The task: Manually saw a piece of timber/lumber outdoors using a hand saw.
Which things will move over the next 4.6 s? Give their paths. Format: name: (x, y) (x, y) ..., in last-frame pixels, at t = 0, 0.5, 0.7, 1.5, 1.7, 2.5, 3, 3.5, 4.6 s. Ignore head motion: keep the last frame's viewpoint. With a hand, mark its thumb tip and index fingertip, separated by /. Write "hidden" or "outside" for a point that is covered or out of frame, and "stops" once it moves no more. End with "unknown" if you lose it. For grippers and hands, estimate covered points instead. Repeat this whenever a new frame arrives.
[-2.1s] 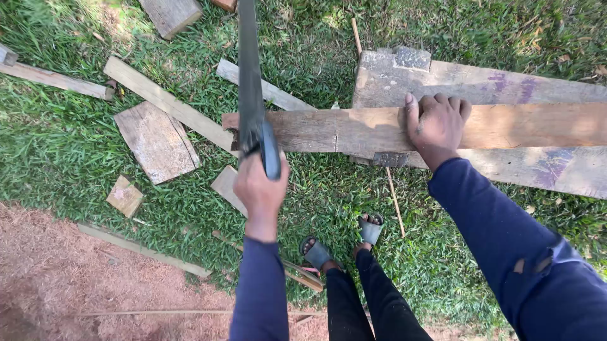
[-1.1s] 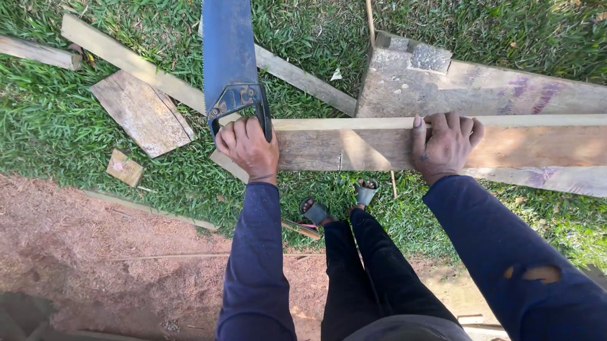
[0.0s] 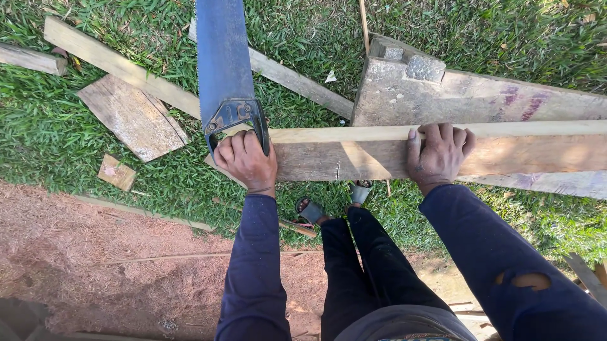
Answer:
hand saw with dark handle: (225, 62) (222, 60) (223, 59) (252, 84) (245, 120) (315, 207) (329, 194) (332, 178) (333, 151)
long reddish timber beam with notched end: (403, 152) (401, 147) (401, 146) (386, 137) (388, 140) (392, 98) (402, 96) (399, 105) (399, 106)
left hand: (264, 134)/(253, 133) (262, 122)/(249, 119) (263, 118)/(247, 113) (253, 86)/(237, 77) (261, 127)/(242, 130) (329, 287)/(315, 281) (336, 276)/(325, 275) (337, 267)/(328, 265) (333, 232)/(324, 232)
right hand: (411, 133)/(423, 130) (413, 119)/(426, 124) (417, 116)/(426, 120) (390, 160)/(410, 105) (397, 153)/(410, 90) (405, 115)/(427, 68) (412, 88)/(439, 69) (420, 84)/(438, 78) (385, 113)/(420, 81)

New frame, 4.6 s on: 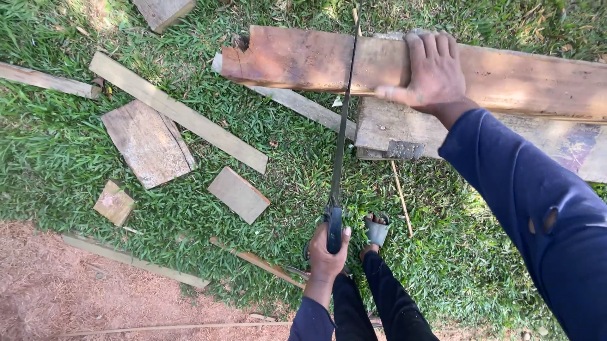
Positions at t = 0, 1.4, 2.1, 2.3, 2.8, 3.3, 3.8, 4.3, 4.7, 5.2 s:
hand saw with dark handle: (343, 128) (369, 136) (358, 176) (362, 106) (366, 85) (361, 162) (361, 41) (358, 161) (364, 68) (361, 161)
long reddish timber beam with notched end: (403, 68) (424, 74) (431, 66) (437, 64) (434, 65) (430, 63) (438, 65) (433, 64) stops
left hand: (348, 228)/(338, 231) (400, 226)/(382, 234) (389, 296)/(372, 287) (384, 201)/(373, 204) (387, 175)/(378, 183) (390, 280)/(378, 275) (382, 125)/(371, 128) (386, 280)/(375, 279) (382, 149)/(374, 151) (394, 272)/(382, 270)
right hand: (390, 68)/(418, 48) (395, 86)/(391, 24) (384, 97)/(398, 28) (385, 98)/(397, 28) (386, 96)/(397, 29) (384, 96)/(396, 27) (383, 97)/(398, 25) (383, 98)/(393, 32) stops

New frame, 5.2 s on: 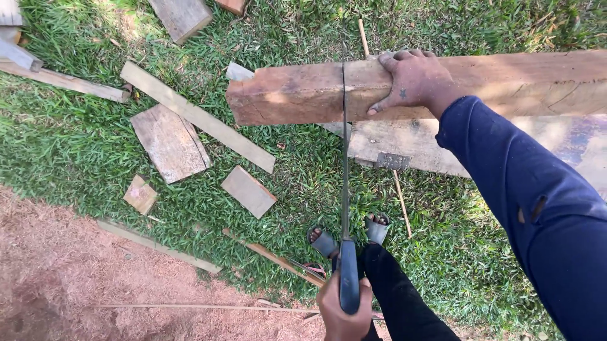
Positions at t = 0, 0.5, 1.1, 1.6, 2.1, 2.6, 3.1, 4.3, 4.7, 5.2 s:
hand saw with dark handle: (345, 178) (346, 103) (344, 115) (347, 122) (348, 119) (349, 172) (349, 188) (342, 104) (345, 171) (345, 165)
left hand: (365, 280)/(356, 278) (363, 175)/(356, 179) (357, 186)/(348, 188) (369, 200)/(327, 171) (367, 199)/(345, 170) (370, 259)/(348, 228) (367, 297)/(346, 259) (360, 169)/(344, 146) (362, 274)/(340, 239) (363, 265)/(341, 236)
right hand: (374, 118)/(384, 58) (375, 120)/(385, 58) (375, 119)/(385, 60) (373, 126)/(380, 64) (369, 126)/(376, 69) stops

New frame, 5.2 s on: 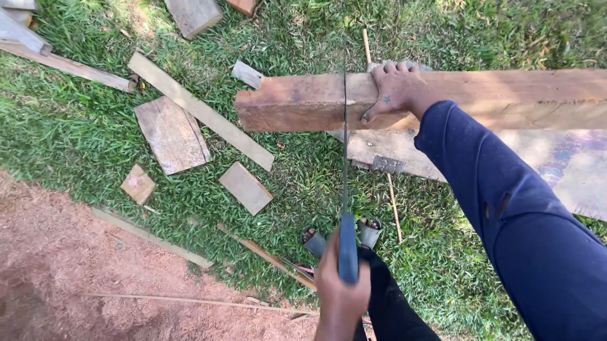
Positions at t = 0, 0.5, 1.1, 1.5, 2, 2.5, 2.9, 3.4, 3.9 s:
hand saw with dark handle: (345, 159) (344, 108) (342, 108) (340, 197) (340, 147) (339, 115) (341, 112) (341, 115) (346, 182)
long reddish timber beam with notched end: (422, 99) (421, 99) (434, 102) (434, 102) (432, 106) (428, 104) (432, 98) (430, 110) (426, 103)
left hand: (358, 258)/(337, 228) (355, 172)/(342, 151) (360, 171)/(349, 156) (342, 276)/(332, 249) (355, 221)/(337, 195) (354, 178)/(342, 157) (360, 175)/(346, 154) (360, 167)/(342, 148) (354, 277)/(337, 242)

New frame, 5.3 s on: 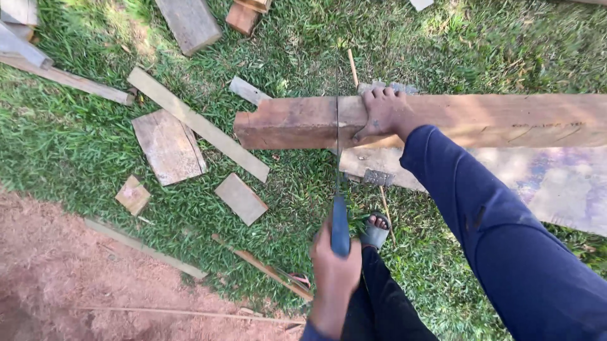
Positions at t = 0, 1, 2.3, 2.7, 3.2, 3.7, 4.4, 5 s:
hand saw with dark handle: (339, 166) (338, 164) (332, 193) (333, 157) (336, 125) (336, 198) (340, 150) (338, 167)
long reddish timber beam with notched end: (422, 119) (416, 126) (414, 127) (414, 130) (418, 127) (412, 124) (410, 128) (406, 126)
left hand: (351, 237)/(334, 211) (349, 229)/(336, 206) (339, 276)/(325, 243) (345, 227)/(329, 202) (347, 170)/(333, 151) (346, 290)/(326, 254) (353, 220)/(335, 191) (355, 248)/(332, 214)

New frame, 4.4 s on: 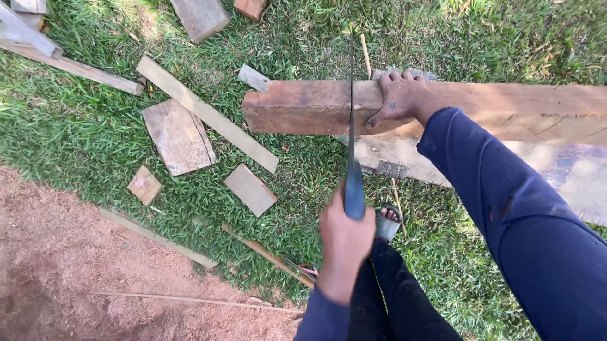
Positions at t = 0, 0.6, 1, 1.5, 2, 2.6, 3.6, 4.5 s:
hand saw with dark handle: (352, 131) (350, 149) (354, 157) (350, 156) (339, 158) (353, 156) (354, 176) (353, 143)
long reddish timber beam with notched end: (427, 107) (422, 104) (430, 100) (427, 99) (431, 111) (434, 103) (438, 102) (433, 104)
left hand: (365, 204)/(346, 174) (366, 234)/(342, 199) (363, 234)/(343, 197) (362, 232)/(341, 198) (346, 229)/(328, 195) (375, 227)/(353, 193) (368, 268)/(344, 229) (366, 216)/(346, 183)

